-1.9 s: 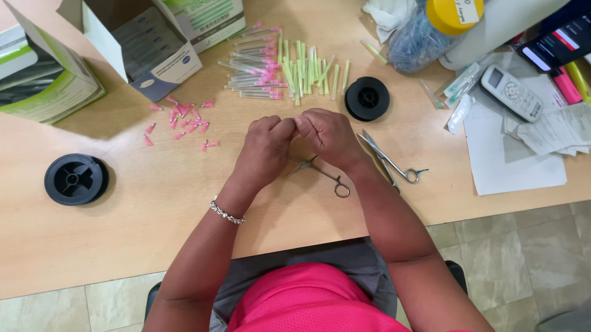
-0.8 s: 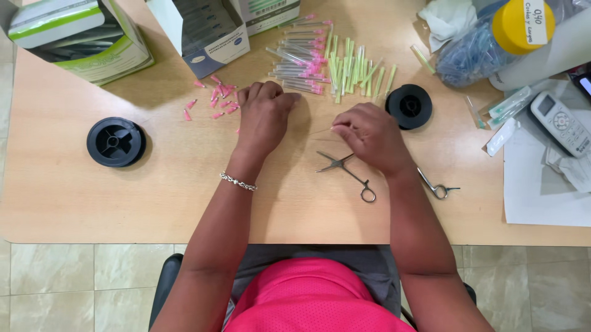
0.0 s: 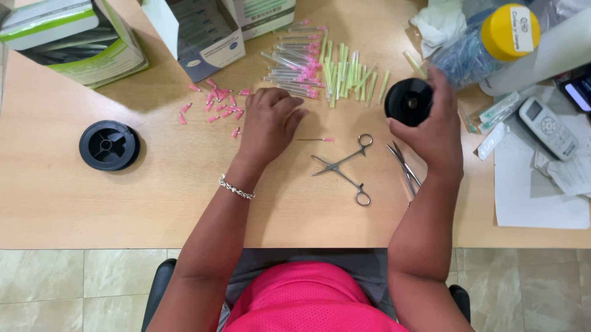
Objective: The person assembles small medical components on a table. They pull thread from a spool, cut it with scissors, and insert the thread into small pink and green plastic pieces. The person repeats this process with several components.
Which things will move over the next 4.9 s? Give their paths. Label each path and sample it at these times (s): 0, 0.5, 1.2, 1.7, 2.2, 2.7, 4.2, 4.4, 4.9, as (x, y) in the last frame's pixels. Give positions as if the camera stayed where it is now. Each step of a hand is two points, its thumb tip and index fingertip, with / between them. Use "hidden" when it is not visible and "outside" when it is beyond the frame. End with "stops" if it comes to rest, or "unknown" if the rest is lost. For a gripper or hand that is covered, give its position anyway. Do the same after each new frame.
black spool of green thread: (410, 101) (362, 113) (348, 126) (342, 118) (341, 119) (352, 114) (463, 83) (482, 85) (477, 91)
length of green thread: hidden hidden hidden hidden hidden (321, 120) (243, 69) (237, 71) (216, 84)
left hand: (304, 112)/(301, 102) (332, 133)/(337, 116) (325, 128)/(326, 112) (329, 127)/(330, 121) (330, 124)/(330, 127) (315, 116)/(311, 114) (170, 63)/(180, 55) (158, 65)/(166, 58) (45, 66)/(51, 61)
right hand: (388, 123)/(433, 66) (337, 127)/(387, 100) (334, 133)/(368, 95) (338, 118)/(346, 114) (335, 119)/(342, 115) (350, 114)/(358, 108) (442, 93)/(477, 70) (463, 93)/(481, 76) (449, 106)/(461, 81)

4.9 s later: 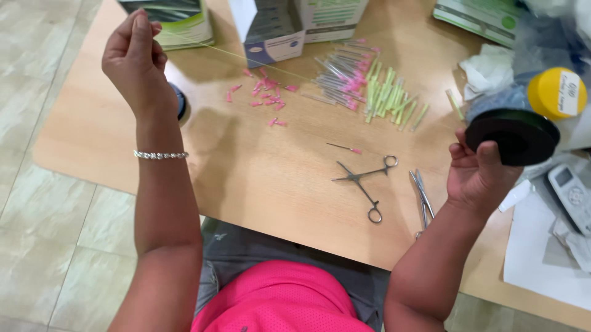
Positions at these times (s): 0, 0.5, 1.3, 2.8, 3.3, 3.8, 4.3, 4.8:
black spool of green thread: (513, 137) (491, 149) (512, 153) (458, 175) (470, 166) (478, 141) (457, 139) (449, 140)
steel scissors: (423, 197) (423, 197) (423, 197) (423, 197) (423, 197) (423, 197) (423, 197) (432, 205)
length of green thread: (277, 69) (249, 77) (242, 93) hidden hidden hidden hidden hidden
left hand: (142, 18)/(147, 15) (124, 37)/(120, 36) (40, 44)/(36, 48) unknown
right hand: (483, 143)/(499, 126) (466, 143)/(499, 123) (475, 143)/(504, 127) (425, 163)/(443, 154) (431, 160)/(451, 161) (439, 145)/(469, 145) (436, 146)/(469, 156) (431, 230)/(441, 212)

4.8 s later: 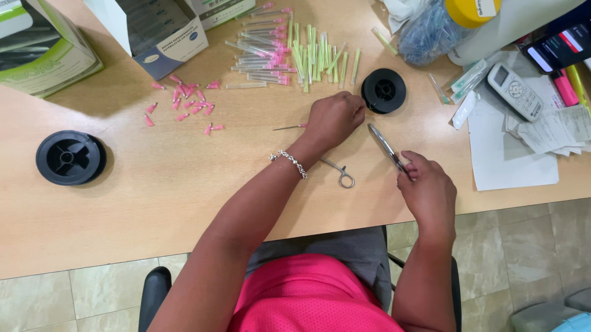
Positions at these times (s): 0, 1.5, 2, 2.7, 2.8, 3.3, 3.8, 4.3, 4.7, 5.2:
needle with pink hub: (292, 127) (292, 127) (292, 127) hidden hidden hidden hidden (285, 84) (280, 88) (280, 86)
steel scissors: (392, 155) (374, 139) (385, 140) (385, 150) stops
length of green thread: hidden hidden hidden hidden hidden (319, 105) (385, 111) (337, 90) (298, 108) (299, 107)
left hand: (363, 111)/(359, 111) (363, 110)/(361, 107) (367, 99)/(366, 96) (335, 94)/(340, 91) (325, 95)/(330, 91) (312, 92)/(316, 93) (300, 128)/(295, 123) (282, 87)/(279, 64) (273, 80)/(268, 71) (276, 79)/(268, 65)
right hand: (400, 177)/(403, 156) (373, 150)/(366, 164) (375, 170)/(378, 164) (328, 102)/(342, 78) (326, 91)/(333, 78) (321, 104)/(326, 98) (384, 71)/(387, 68) (344, 87)/(347, 84) (309, 106)/(306, 106) (309, 105)/(305, 107)

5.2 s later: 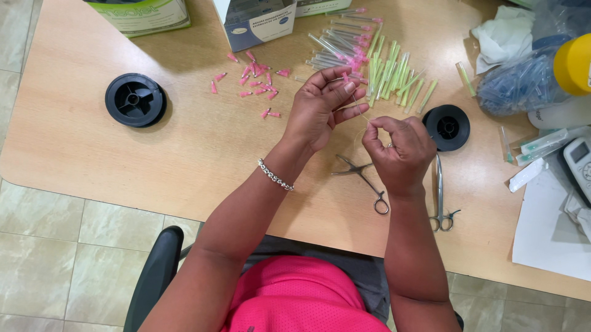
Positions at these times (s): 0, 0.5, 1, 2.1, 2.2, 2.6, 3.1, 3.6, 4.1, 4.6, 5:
needle with pink hub: (353, 92) (355, 95) (355, 95) (341, 82) (340, 81) (353, 95) (349, 90) (367, 147) (371, 135) (369, 141) (368, 136)
length of green thread: (368, 119) (369, 119) (369, 119) (360, 126) (363, 117) (365, 117) (363, 115) (384, 109) (396, 112) (400, 118) (399, 111)
left hand: (353, 84)/(348, 68) (353, 84)/(349, 71) (353, 83)/(348, 71) (338, 76)/(333, 67) (338, 76)/(332, 67) (349, 85)/(344, 63) (345, 82)/(339, 60) (380, 132)/(385, 119) (376, 132)/(383, 119) (377, 139)/(386, 125) (374, 132)/(384, 120)
right hand: (378, 121)/(374, 121) (380, 122)/(377, 122) (381, 122)/(377, 123) (368, 126)/(377, 123) (371, 121)/(371, 124) (361, 123)/(377, 114) (366, 118)/(371, 121) (386, 112)/(383, 104) (482, 103)/(473, 105) (455, 102)/(455, 106) (526, 112)/(527, 113)

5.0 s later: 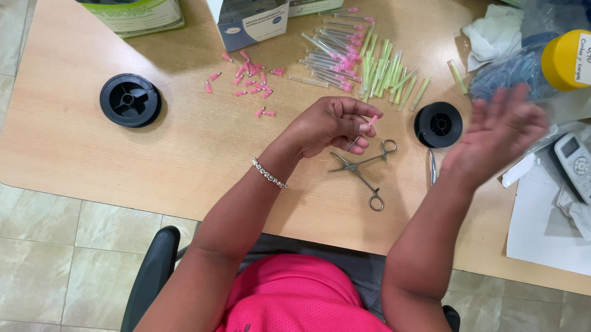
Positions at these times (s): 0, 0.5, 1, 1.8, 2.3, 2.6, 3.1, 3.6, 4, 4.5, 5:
needle with pink hub: (363, 133) (363, 136) (364, 133) (364, 136) (356, 126) (340, 83) (356, 86) (357, 80) (358, 77) (368, 78) (369, 80)
steel forceps: (362, 170) (362, 170) (362, 170) (362, 170) (362, 170) (362, 170) (363, 179) (364, 175) (349, 128) (357, 108) (358, 112)
left hand: (368, 129)/(378, 116) (370, 134)/(379, 122) (369, 130)/(378, 118) (371, 131)/(379, 118) (363, 109)/(368, 101) (329, 71)/(328, 65) (336, 77)/(332, 69) (339, 79)/(333, 72) (339, 77)/(334, 70) (346, 76)/(345, 70) (347, 79)/(349, 77)
right hand: (516, 106)/(517, 107) (402, 106)/(405, 108) (474, 94)/(473, 96) (388, 107)/(387, 110) (387, 111)/(394, 98) (394, 156)/(394, 133) (380, 207)/(378, 171) (380, 201)/(385, 184) (325, 167)/(330, 153) (335, 140)/(340, 144) (340, 146)/(344, 147)

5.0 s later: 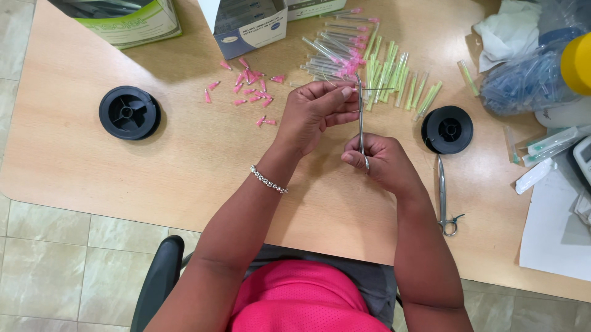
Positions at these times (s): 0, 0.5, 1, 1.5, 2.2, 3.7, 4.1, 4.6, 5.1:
needle with pink hub: (372, 89) (372, 89) (373, 88) (373, 91) (370, 93) (369, 95) (371, 95) (351, 84) (375, 110)
steel forceps: (361, 123) (361, 123) (362, 123) (361, 124) (357, 125) (358, 127) (359, 129) (346, 160) (340, 176)
left hand: (348, 90)/(351, 87) (349, 91)/(351, 90) (351, 91)/(352, 91) (351, 92)/(352, 92) (345, 89)/(350, 97) (346, 93)/(351, 96) (350, 93)/(355, 94) (337, 81)/(343, 83) (360, 104)/(365, 109)
right hand: (342, 157)/(347, 157) (341, 155)/(347, 155) (341, 150)/(348, 154) (340, 154)/(347, 156) (334, 151)/(343, 160) (343, 158)/(344, 170) (334, 162)/(342, 163) (362, 192)/(361, 147) (358, 152)/(367, 132)

